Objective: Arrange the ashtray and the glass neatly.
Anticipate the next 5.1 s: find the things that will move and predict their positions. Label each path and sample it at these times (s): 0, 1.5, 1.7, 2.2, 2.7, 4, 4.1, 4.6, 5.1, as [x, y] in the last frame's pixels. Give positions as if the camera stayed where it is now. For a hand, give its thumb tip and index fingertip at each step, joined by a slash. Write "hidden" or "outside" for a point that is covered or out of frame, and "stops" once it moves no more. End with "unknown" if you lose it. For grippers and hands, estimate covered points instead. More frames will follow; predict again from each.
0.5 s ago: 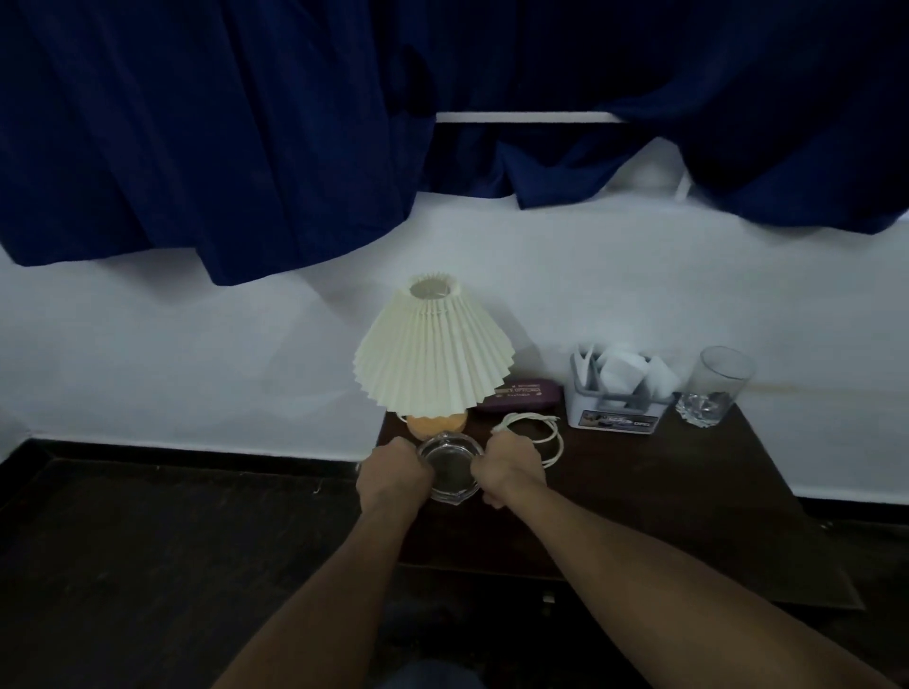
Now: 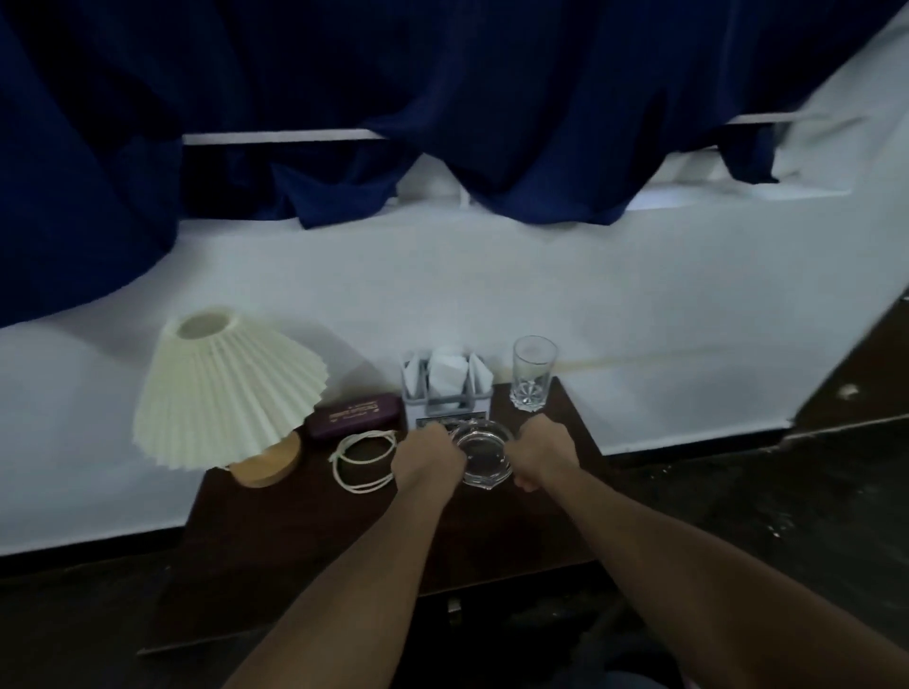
clear glass ashtray: [483, 453] [527, 423] [531, 413] [530, 400] stops
clear drinking glass: [533, 374] [532, 366] [542, 347] [534, 364] [533, 372] stops
left hand: [446, 445]/[437, 441] [553, 442]/[511, 429] [557, 432]/[514, 426] [554, 414]/[509, 411] [555, 415]/[510, 410] [379, 430]/[374, 419] [377, 445]/[373, 439] [384, 465]/[366, 460] [384, 469]/[368, 461]
right hand: [520, 449]/[518, 458] [514, 362]/[551, 343] [527, 340]/[561, 323] [520, 357]/[554, 336] [514, 368]/[549, 346] [470, 416]/[469, 432] [434, 423]/[434, 437] [343, 421]/[342, 398] [336, 422]/[344, 407]

